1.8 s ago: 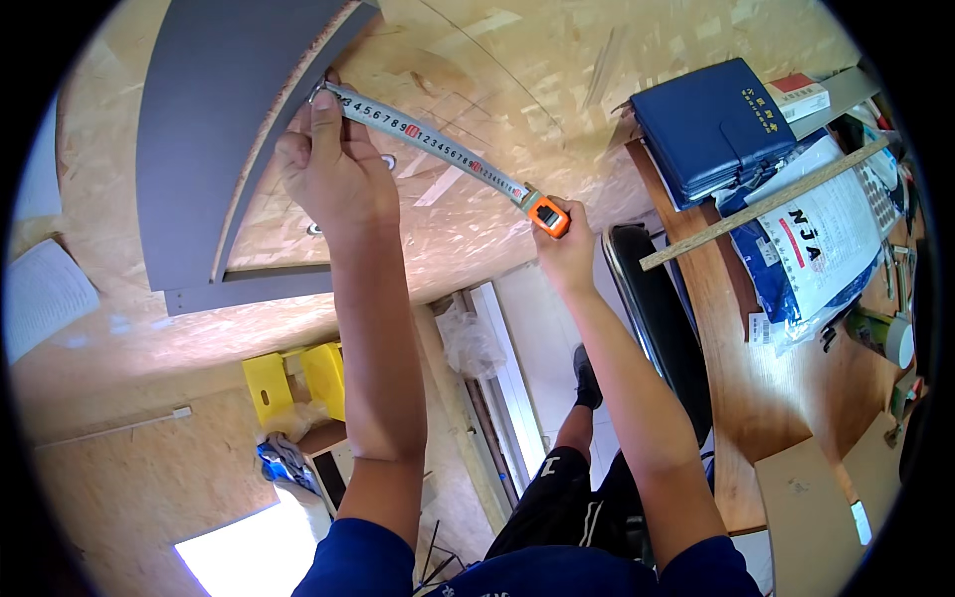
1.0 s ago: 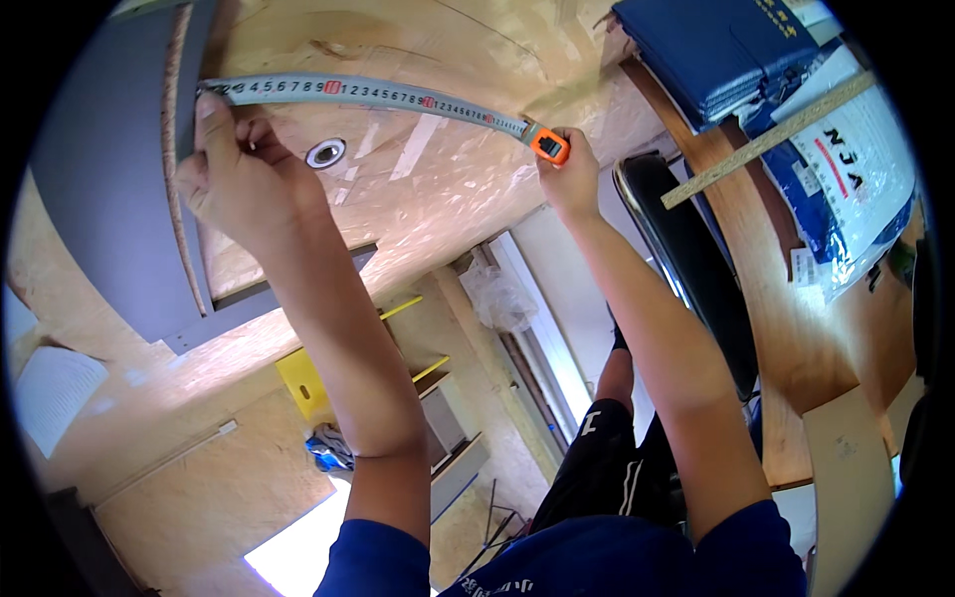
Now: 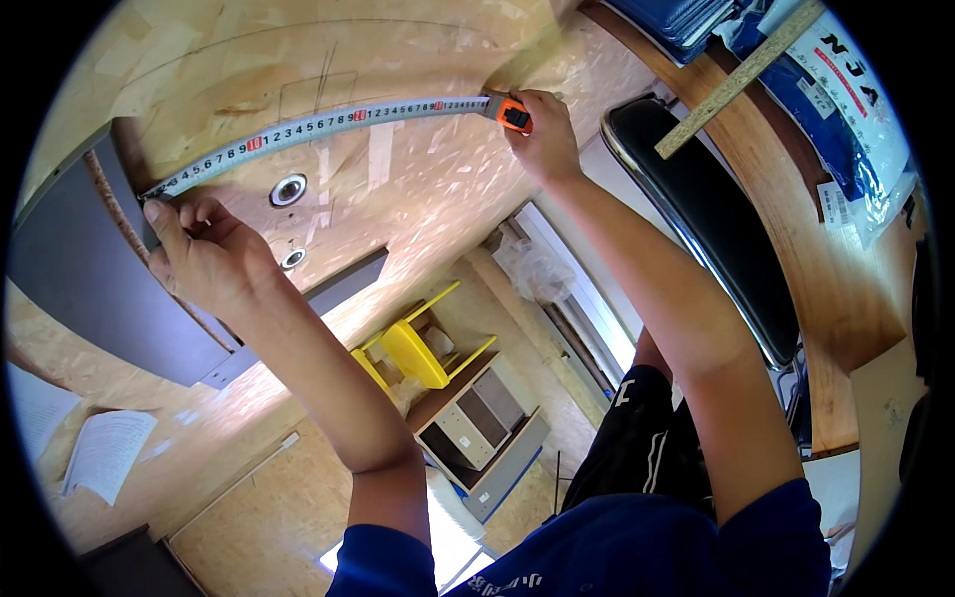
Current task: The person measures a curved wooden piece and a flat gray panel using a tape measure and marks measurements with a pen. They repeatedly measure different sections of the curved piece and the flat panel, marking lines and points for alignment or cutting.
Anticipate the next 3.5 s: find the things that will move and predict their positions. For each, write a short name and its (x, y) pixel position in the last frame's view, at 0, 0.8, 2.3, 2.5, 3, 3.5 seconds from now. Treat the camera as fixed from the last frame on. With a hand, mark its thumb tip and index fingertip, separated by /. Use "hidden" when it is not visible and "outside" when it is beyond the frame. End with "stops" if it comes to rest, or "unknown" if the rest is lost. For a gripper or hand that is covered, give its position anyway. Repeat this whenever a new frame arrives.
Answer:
orange tape measure: (512, 115) (516, 117) (512, 119) (532, 147) (581, 400) (502, 518)
left hand: (148, 203)/(160, 217) (145, 202)/(159, 211) (153, 201)/(166, 221) (189, 279)/(196, 288) (470, 492)/(428, 486) outside/(475, 573)
right hand: (511, 121)/(514, 91) (517, 116)/(511, 87) (518, 119)/(514, 87) (542, 151)/(538, 116) (605, 374)/(617, 341) (571, 542)/(583, 533)

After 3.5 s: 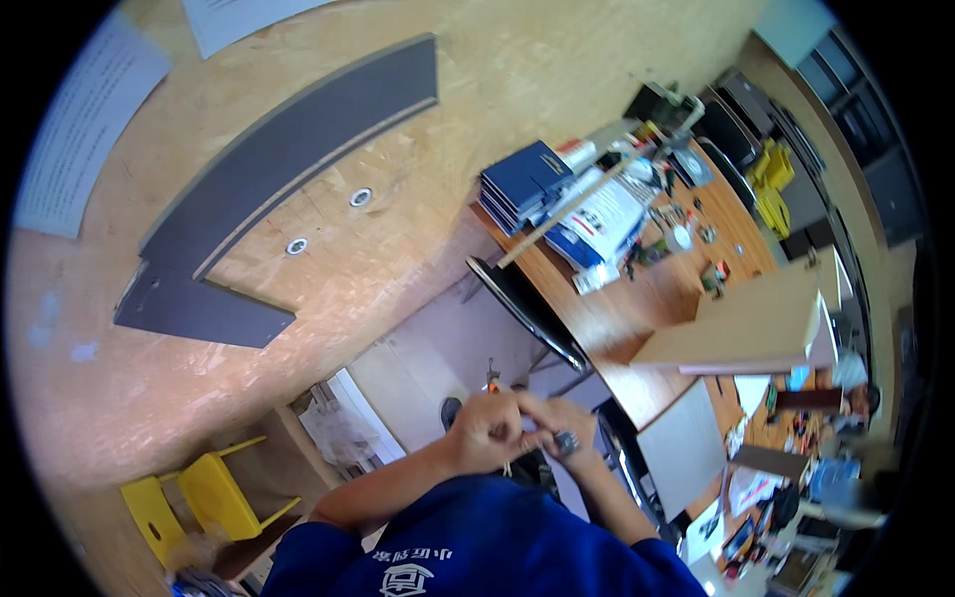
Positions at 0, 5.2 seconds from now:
orange tape measure: (494, 391) outside
right hand: (537, 426)/(539, 415) outside

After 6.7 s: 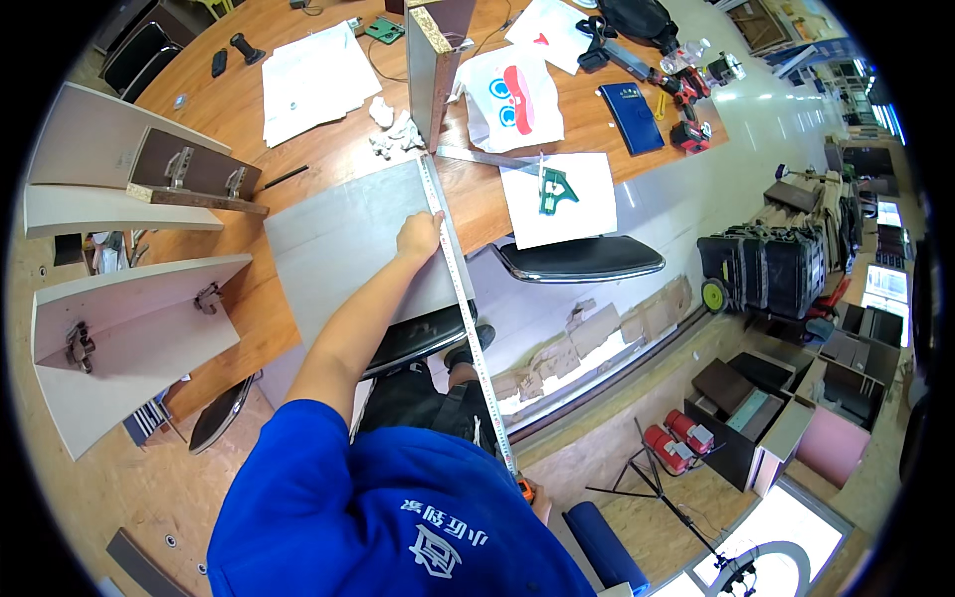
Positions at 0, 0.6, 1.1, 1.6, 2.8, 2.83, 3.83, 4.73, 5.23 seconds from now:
orange tape measure: (525, 490) (536, 478) (539, 456) (522, 418) (516, 413) (513, 410) (470, 323) (466, 318) (455, 309)
left hand: (440, 213)/(433, 232) (445, 203)/(430, 176) (434, 197)/(427, 164) (432, 198)/(427, 164) (430, 196)/(426, 166) (429, 195)/(426, 166) (427, 199)/(418, 168) stops
right hand: (511, 493)/(526, 484) (523, 490)/(537, 478) (524, 480)/(536, 466) (505, 445)/(516, 434) (496, 436)/(517, 419) (493, 432)/(514, 415) (458, 338)/(477, 315) (460, 336)/(477, 306) (448, 337)/(468, 302)

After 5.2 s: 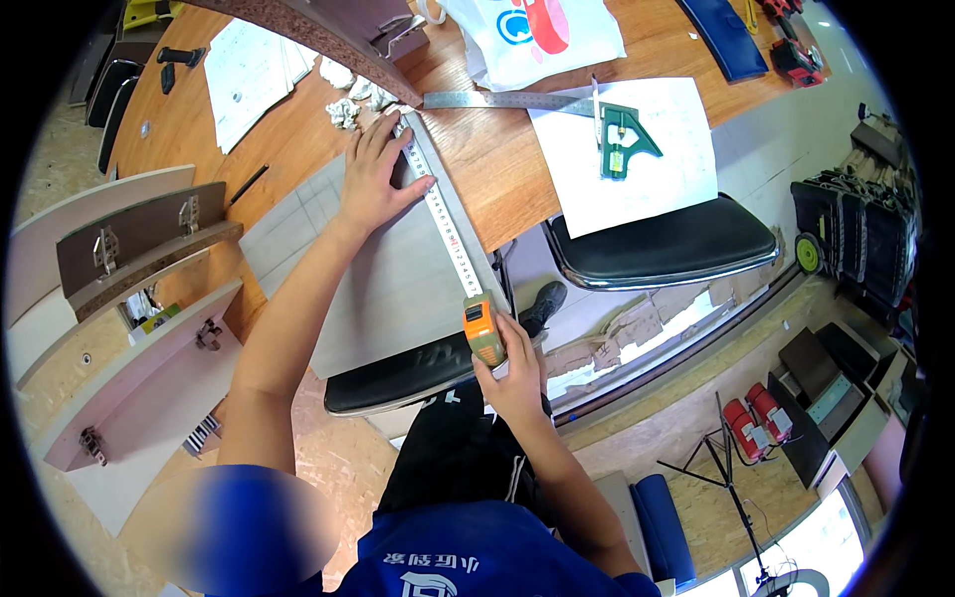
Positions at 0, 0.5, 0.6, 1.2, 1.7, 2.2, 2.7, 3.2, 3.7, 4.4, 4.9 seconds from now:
white marking pen: (597, 103) (597, 103) (592, 95) (599, 102) (493, 176) (473, 197) (463, 228) (465, 229) (490, 198) (492, 217) (474, 226)
left hand: (430, 179)/(409, 132) (427, 179)/(412, 134) (427, 180)/(411, 136) (437, 186)/(421, 145) (431, 192)/(419, 140) (433, 191)/(420, 138) (434, 186)/(422, 132) (443, 201)/(419, 137) (447, 208)/(418, 137) stops
right hand: (478, 362)/(501, 315) (610, 162)/(620, 153) (596, 119)/(611, 113) (599, 116)/(612, 121) (498, 179)/(497, 171) (470, 210)/(466, 192) (462, 241)/(456, 228) (465, 242)/(457, 227) (487, 212)/(485, 188) (469, 213)/(473, 204) (456, 209)/(467, 212)

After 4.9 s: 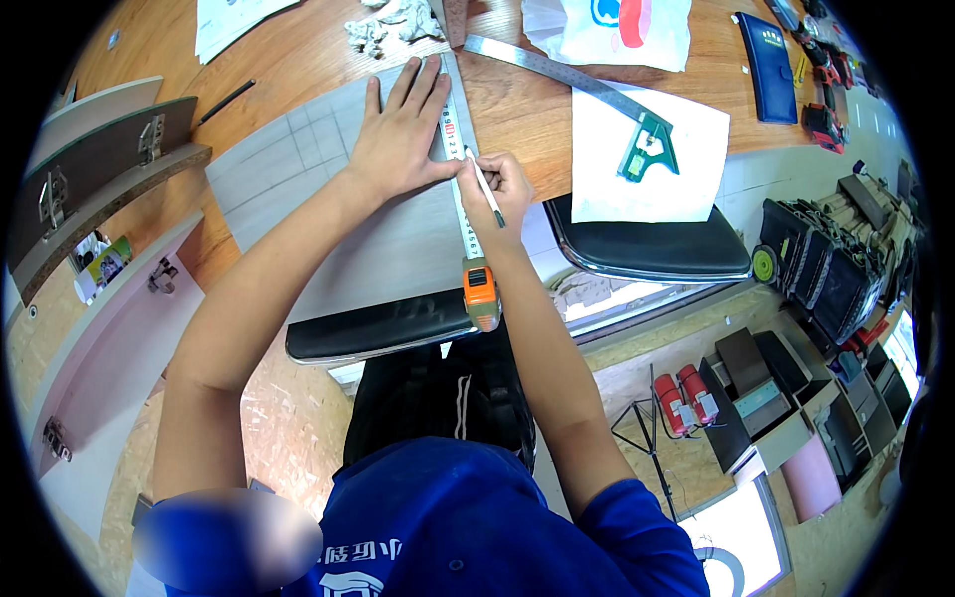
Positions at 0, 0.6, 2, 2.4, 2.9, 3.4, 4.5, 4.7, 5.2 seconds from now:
orange tape measure: (480, 293) (479, 292) (479, 293) (478, 293) (478, 293) (478, 294) (489, 269) (490, 269) (477, 268)
white marking pen: (485, 187) (485, 182) (483, 184) (489, 184) (482, 184) (513, 273) (500, 290) (503, 290) (491, 289)
right hand: (465, 163)/(476, 169) (466, 157)/(475, 167) (468, 158)/(475, 166) (470, 160)/(479, 167) (466, 160)/(475, 168) (491, 241)/(504, 210) (478, 291)/(503, 251) (479, 291)/(504, 250) (473, 289)/(494, 250)

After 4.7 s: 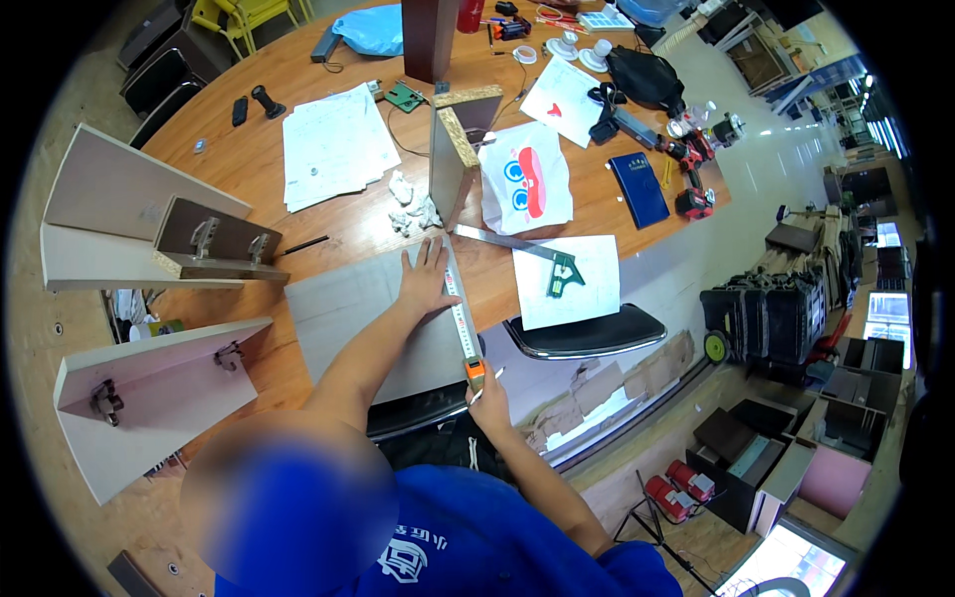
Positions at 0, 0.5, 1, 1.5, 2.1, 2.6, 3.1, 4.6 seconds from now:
orange tape measure: (476, 372) (467, 372) (465, 363) (456, 415) (386, 561) outside (302, 539) (218, 529)
white marking pen: (486, 385) (478, 387) hidden hidden (402, 516) (361, 564) (302, 519) (208, 524)
right hand: (470, 388)/(484, 358) (466, 390)/(477, 359) (471, 377)/(471, 353) (478, 410)/(450, 387) (408, 533)/(379, 529) (375, 580)/(352, 572) (316, 537)/(299, 528) (223, 529)/(210, 534)

